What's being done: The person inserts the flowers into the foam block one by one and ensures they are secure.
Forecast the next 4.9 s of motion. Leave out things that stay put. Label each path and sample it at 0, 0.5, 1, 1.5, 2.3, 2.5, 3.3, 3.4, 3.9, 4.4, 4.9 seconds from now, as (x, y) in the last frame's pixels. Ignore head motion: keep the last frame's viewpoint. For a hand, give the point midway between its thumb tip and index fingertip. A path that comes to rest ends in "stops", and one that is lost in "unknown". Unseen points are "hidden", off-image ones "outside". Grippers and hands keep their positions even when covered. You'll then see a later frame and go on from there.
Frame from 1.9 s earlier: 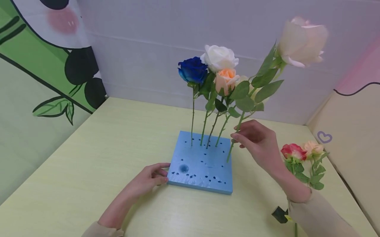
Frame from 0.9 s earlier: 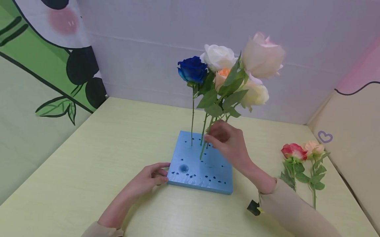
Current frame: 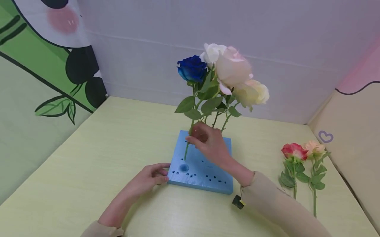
large pale pink rose: (209, 92) (204, 93) (198, 95) stops
right hand: (183, 137) (181, 136) (180, 139) (179, 139) (179, 141) stops

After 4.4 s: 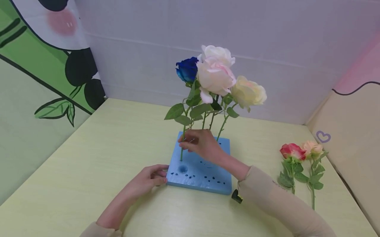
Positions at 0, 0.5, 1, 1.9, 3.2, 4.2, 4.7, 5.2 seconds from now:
right hand: (175, 145) (175, 145) (175, 145) (176, 145) (221, 146) (276, 164) (290, 173) (286, 178)

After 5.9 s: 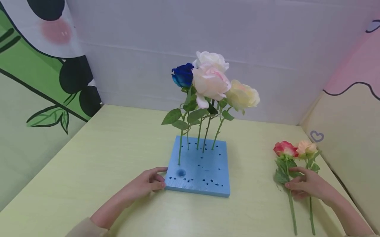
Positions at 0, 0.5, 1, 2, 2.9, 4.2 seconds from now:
red-pink rose: (287, 170) (285, 168) (281, 164) (284, 142) (274, 121) (227, 108)
right hand: (282, 177) (282, 178) (278, 175) (275, 153) (259, 142) (211, 134)

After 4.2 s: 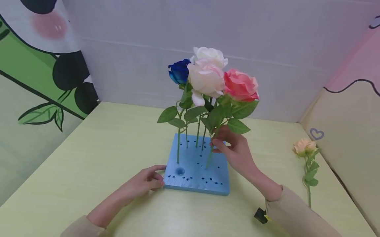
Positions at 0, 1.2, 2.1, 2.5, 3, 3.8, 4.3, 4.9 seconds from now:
red-pink rose: (224, 112) (212, 119) (209, 122) stops
right hand: (208, 137) (195, 138) (193, 144) stops

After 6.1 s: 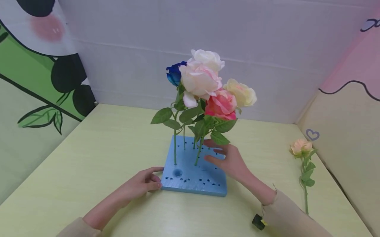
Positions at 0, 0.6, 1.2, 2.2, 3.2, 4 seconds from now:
right hand: (199, 149) (221, 153) (249, 157) (293, 166) (301, 181) (294, 182)

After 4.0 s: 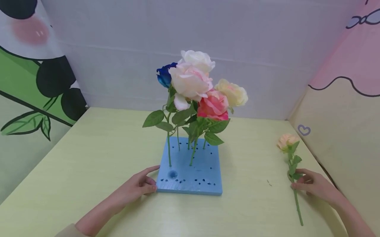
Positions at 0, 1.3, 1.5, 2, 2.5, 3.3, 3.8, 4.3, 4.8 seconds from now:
peach rose: (292, 163) (274, 150) (270, 140) (261, 122) (257, 115) (241, 118) (237, 119) (234, 120) (234, 121)
right hand: (287, 177) (270, 163) (265, 158) (249, 148) (238, 144) (220, 144) (217, 143) (215, 143) (214, 147)

